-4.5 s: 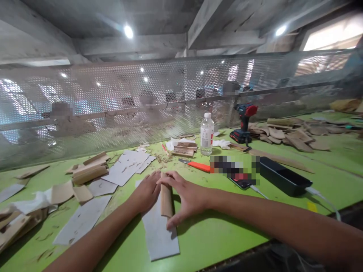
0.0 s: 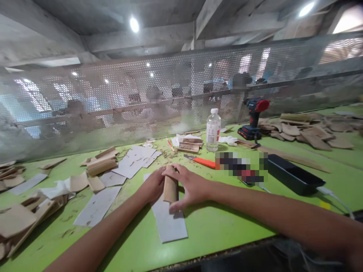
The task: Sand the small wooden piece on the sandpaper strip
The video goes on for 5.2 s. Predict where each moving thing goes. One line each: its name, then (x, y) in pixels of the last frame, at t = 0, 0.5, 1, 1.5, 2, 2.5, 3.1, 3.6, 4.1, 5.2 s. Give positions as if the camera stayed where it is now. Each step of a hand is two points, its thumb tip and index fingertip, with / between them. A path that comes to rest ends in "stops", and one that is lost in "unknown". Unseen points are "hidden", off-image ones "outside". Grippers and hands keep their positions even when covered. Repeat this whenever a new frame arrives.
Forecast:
small curved wooden piece: (170, 187) (169, 216) (172, 187) (171, 186) (170, 191) (169, 192) (165, 204) (160, 211) (164, 209) (175, 198)
gray sandpaper strip: (167, 213) (161, 213) (167, 211) (167, 212) (166, 214) (163, 217) (159, 221) (152, 216) (155, 212) (160, 199)
left hand: (173, 181)/(173, 173) (174, 188)/(174, 176) (171, 181)/(175, 174) (171, 182)/(175, 172) (163, 178)/(165, 176) unknown
right hand: (171, 229)/(160, 181) (182, 248)/(156, 195) (175, 220)/(162, 177) (173, 214)/(165, 172) (173, 223)/(163, 177) (174, 223)/(162, 177) (177, 244)/(156, 188) (174, 258)/(150, 192) (181, 257)/(152, 197) (187, 233)/(166, 186)

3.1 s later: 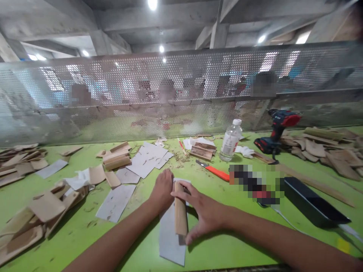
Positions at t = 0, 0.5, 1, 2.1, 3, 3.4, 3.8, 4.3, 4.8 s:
small curved wooden piece: (180, 212) (176, 219) (179, 216) (188, 205) (180, 187) (177, 200) (182, 180) (179, 176) (186, 171)
gray sandpaper strip: (171, 223) (166, 219) (169, 216) (172, 203) (175, 203) (172, 201) (177, 198) (173, 180) (173, 180)
left hand: (173, 187)/(174, 177) (171, 180)/(172, 183) (173, 179)/(172, 185) (172, 172)/(178, 168) (173, 170)/(175, 170) (172, 170)/(176, 170) (174, 168)/(177, 168) (187, 171)/(186, 159) (183, 176)/(187, 162)
right hand: (192, 253)/(172, 194) (189, 266)/(166, 198) (195, 265)/(167, 202) (199, 242)/(179, 192) (184, 212)/(175, 174) (187, 228)/(170, 183) (184, 205)/(179, 166) (181, 199)/(184, 161) (183, 172)/(188, 183)

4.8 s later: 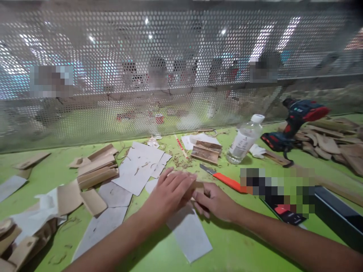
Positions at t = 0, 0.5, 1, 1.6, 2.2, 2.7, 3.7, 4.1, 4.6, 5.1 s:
small curved wooden piece: (194, 190) (185, 190) (195, 187) (190, 188) (184, 191) (185, 206) (183, 213) (183, 228) (184, 213) (191, 187)
gray sandpaper strip: (181, 218) (181, 218) (181, 218) (168, 226) (167, 227) (166, 225) (164, 227) (164, 225) (162, 225) hidden
left hand: (190, 196)/(195, 177) (173, 186)/(170, 195) (187, 201)/(182, 211) (160, 218)/(168, 184) (158, 219)/(166, 183) (157, 224)/(167, 181) (158, 223)/(169, 180) (154, 220)/(169, 179) (157, 223)/(168, 179) unknown
right hand: (190, 193)/(196, 205) (193, 190)/(194, 194) (190, 212)/(185, 194) (199, 188)/(193, 186) (192, 199)/(181, 185) (199, 211)/(181, 194) (201, 213)/(180, 197) (201, 218)/(180, 205) (198, 211)/(181, 199) (201, 200)/(186, 193)

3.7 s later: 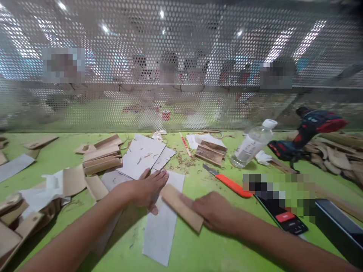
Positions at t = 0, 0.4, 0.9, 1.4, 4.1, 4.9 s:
small curved wooden piece: (182, 208) (181, 222) (184, 208) (193, 184) (198, 190) (184, 215)
right hand: (200, 210)/(180, 192) (200, 215)/(180, 200) (198, 208)/(182, 194) (202, 197)/(187, 189) (202, 198)/(198, 201) (194, 209)/(187, 203)

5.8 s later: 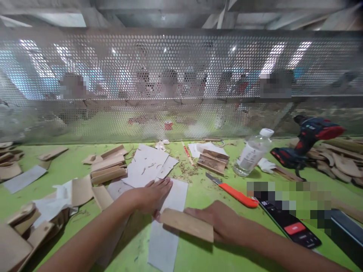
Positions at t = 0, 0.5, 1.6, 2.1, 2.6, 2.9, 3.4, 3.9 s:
small curved wooden piece: (187, 225) (206, 186) (190, 205) (190, 199) (189, 207) (193, 193) (189, 207) (191, 206)
right hand: (198, 221)/(192, 217) (214, 189)/(229, 219) (202, 207)/(187, 194) (203, 206)/(190, 192) (202, 212)/(192, 209) (203, 206)/(197, 206) (205, 214)/(200, 215) (205, 213)/(198, 214)

